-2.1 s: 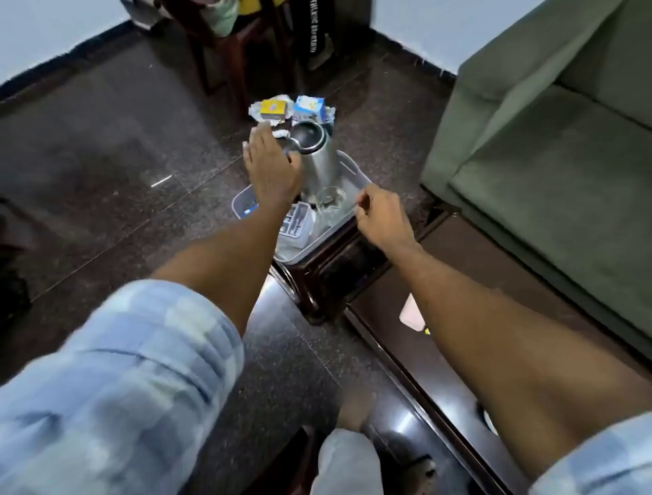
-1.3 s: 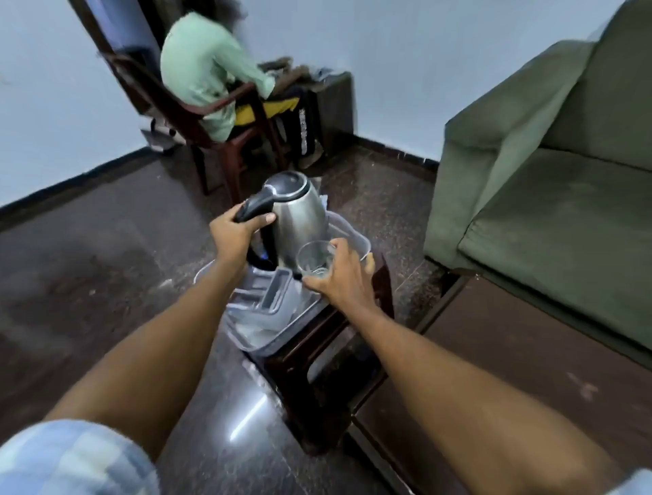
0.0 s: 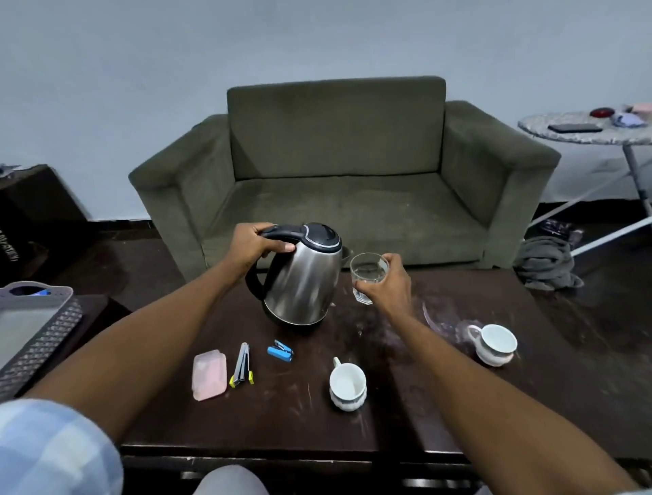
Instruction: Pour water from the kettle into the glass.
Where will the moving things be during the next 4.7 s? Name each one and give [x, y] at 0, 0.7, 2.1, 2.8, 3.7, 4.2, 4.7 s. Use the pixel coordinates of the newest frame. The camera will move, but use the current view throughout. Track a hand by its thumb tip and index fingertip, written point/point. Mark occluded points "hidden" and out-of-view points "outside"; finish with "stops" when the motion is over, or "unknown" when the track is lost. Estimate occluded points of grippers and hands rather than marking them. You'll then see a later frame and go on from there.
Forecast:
steel electric kettle: [302, 276] [297, 272] [306, 259] [301, 242] [296, 266] [304, 277] [329, 278]
clear drinking glass: [368, 278] [365, 295] [367, 294] [366, 295] [366, 295] [366, 294] [380, 289]
left hand: [291, 252]/[285, 242] [292, 249]/[290, 238] [334, 242]/[335, 228] [334, 226]/[336, 213] [318, 245]/[321, 232] [307, 253]/[307, 241] [317, 268]/[304, 260]
right hand: [354, 284]/[379, 263] [352, 304]/[376, 281] [353, 307]/[378, 278] [368, 307]/[400, 282] [374, 307]/[402, 281] [360, 305]/[389, 274] [368, 297]/[403, 274]

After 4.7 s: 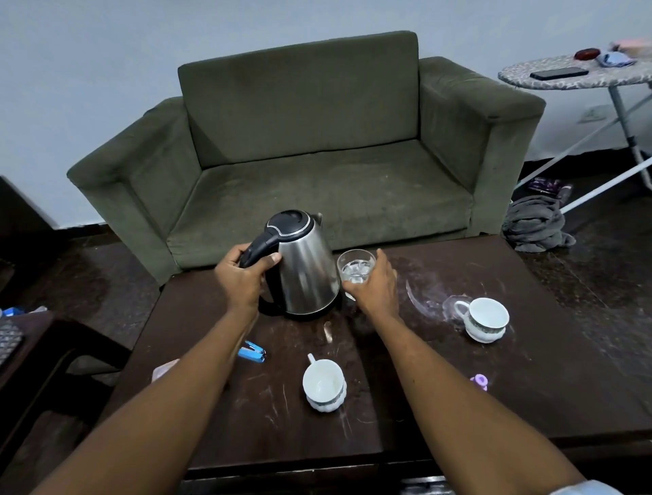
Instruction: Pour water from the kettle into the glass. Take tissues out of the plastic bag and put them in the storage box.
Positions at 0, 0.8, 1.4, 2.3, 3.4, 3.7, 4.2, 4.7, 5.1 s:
steel electric kettle: [298, 265] [343, 247] stops
clear drinking glass: [356, 272] [410, 260] hidden hidden [411, 260] stops
grey compartment storage box: hidden hidden hidden outside [124, 244] [239, 273] [254, 276] [224, 325] [224, 325]
clear plastic bag with blue zipper: hidden hidden hidden outside outside [75, 276] [182, 289] [202, 306] [217, 291]
left hand: [279, 257]/[263, 249] [352, 249]/[320, 237] [262, 224]/[234, 228] outside outside [44, 262]/[48, 256] [162, 278]/[163, 275] [198, 277]/[197, 274] [185, 272]/[181, 275]
right hand: [343, 282]/[381, 253] [394, 267]/[439, 246] [378, 231]/[427, 208] outside [119, 269]/[159, 240] [221, 296]/[263, 273] [235, 313]/[282, 274] [201, 270]/[204, 272] [246, 262]/[248, 267]

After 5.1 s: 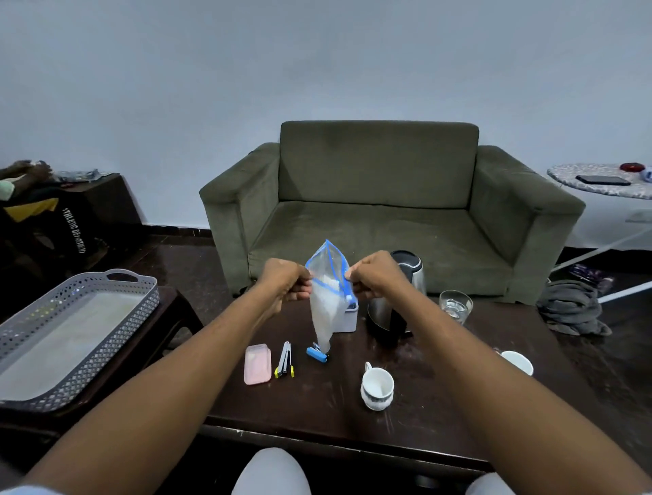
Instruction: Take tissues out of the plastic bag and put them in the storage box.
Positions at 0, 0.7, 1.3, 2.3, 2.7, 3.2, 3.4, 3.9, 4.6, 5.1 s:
clear plastic bag with blue zipper: [328, 296] [328, 301] [329, 316] [334, 279] [337, 276] [330, 279] [316, 280] [279, 315] [287, 376] [287, 376]
white folded tissue: hidden hidden hidden [340, 296] [341, 287] [340, 284] [339, 284] [343, 277] [315, 297] [329, 285]
white folded tissue: hidden hidden hidden [318, 270] [318, 266] [316, 269] [298, 275] [267, 318] [271, 380] [271, 380]
left hand: [310, 279]/[311, 280] [321, 276]/[323, 272] [339, 280]/[343, 275] [308, 282]/[310, 277] [299, 277]/[306, 269] [304, 281]/[301, 266] [281, 283]/[278, 270] [250, 326]/[246, 315] [316, 298]/[314, 297] [323, 273]/[319, 272]
right hand: [349, 281]/[350, 285] [344, 279]/[348, 286] [340, 303]/[352, 304] [344, 279]/[348, 279] [363, 264]/[355, 270] unknown

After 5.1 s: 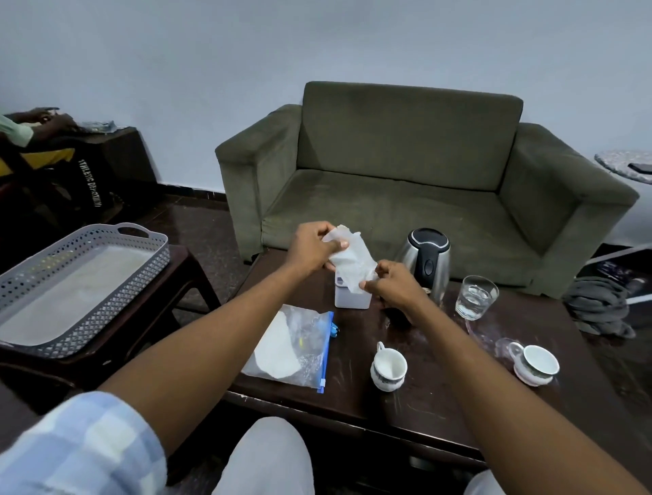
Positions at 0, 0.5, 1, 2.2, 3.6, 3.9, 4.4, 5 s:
clear plastic bag with blue zipper: [292, 347] [292, 347] [292, 347] [286, 344] [286, 342] [301, 334] [288, 333] [297, 345]
white folded tissue: [350, 257] [353, 256] [357, 263] [357, 290] stops
white folded tissue: [276, 348] [276, 348] [276, 348] [285, 354] [290, 335] [311, 315] [338, 301] [368, 263]
left hand: [343, 245]/[339, 243] [349, 250]/[347, 241] [354, 261]/[355, 250] [305, 310]/[309, 302] [290, 315]/[291, 302] [294, 294]/[295, 284] [259, 320]/[270, 310] [362, 270]/[360, 265]
right hand: [363, 287]/[365, 279] [365, 272]/[362, 269] [366, 278]/[367, 274] [322, 322]/[310, 321] [312, 329]/[308, 332] [332, 304]/[321, 296] [368, 290]/[353, 277] [366, 246]/[348, 240]

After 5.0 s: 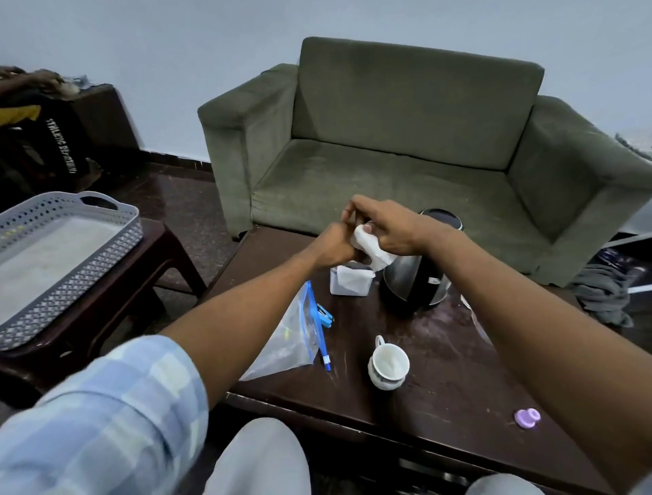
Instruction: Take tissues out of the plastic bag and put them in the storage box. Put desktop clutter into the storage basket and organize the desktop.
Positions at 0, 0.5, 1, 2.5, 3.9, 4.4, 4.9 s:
clear plastic bag with blue zipper: [288, 339] [288, 339] [288, 339] [288, 339] [274, 337] [280, 317] [298, 301]
white folded tissue: [373, 248] [355, 257] [354, 257] [358, 270] [355, 275] stops
left hand: [363, 255]/[361, 249] [350, 260]/[354, 254] [352, 267]/[342, 270] [344, 271]/[353, 256] [291, 284]/[297, 289] [286, 262]/[296, 256] [289, 255]/[291, 251]
right hand: [370, 228]/[349, 220] [372, 255]/[368, 249] [373, 254]/[368, 259] [455, 260]/[463, 239] [410, 312]/[408, 301] [312, 305]/[331, 289] [362, 272]/[368, 259]

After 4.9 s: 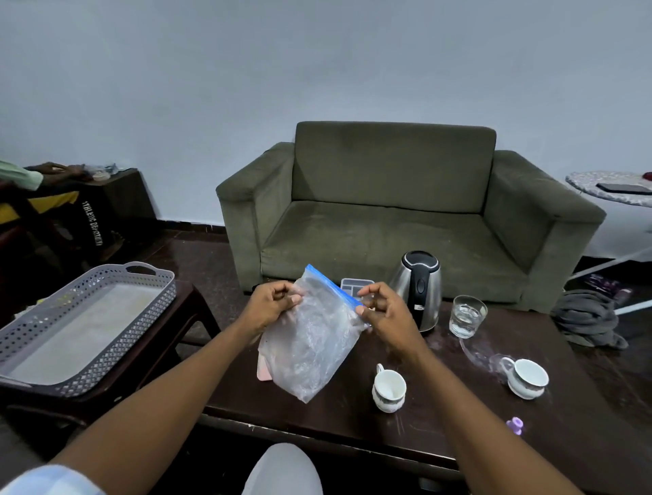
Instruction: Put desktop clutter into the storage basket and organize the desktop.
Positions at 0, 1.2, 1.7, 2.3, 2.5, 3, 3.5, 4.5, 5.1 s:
clear plastic bag with blue zipper: [309, 335] [269, 313] [72, 323] [67, 343] [67, 343] [67, 343] [67, 343] [67, 343] hidden
pink plastic case: [264, 368] [264, 368] [264, 368] [264, 368] [264, 368] [266, 366] [205, 367] [35, 368] hidden
grey and yellow stapler: hidden [293, 359] [293, 359] [293, 359] [293, 359] [296, 350] [262, 322] [70, 355] hidden
small blue stapler: [330, 352] [330, 352] [330, 352] [330, 352] [330, 352] [321, 352] [285, 321] [93, 346] hidden
left hand: [299, 300]/[300, 297] [234, 300]/[239, 296] [32, 311]/[33, 306] [187, 314]/[195, 301] [278, 371]/[280, 327] [304, 361]/[292, 349] [274, 331]/[266, 329] [160, 295]/[154, 281] [394, 414]/[403, 374]
right hand: [356, 308]/[359, 297] [320, 290]/[318, 287] [125, 303]/[119, 286] [310, 313]/[309, 311] [337, 352]/[339, 348] [322, 358]/[328, 351] [283, 323]/[287, 336] [223, 282]/[229, 277] [508, 378]/[532, 364]

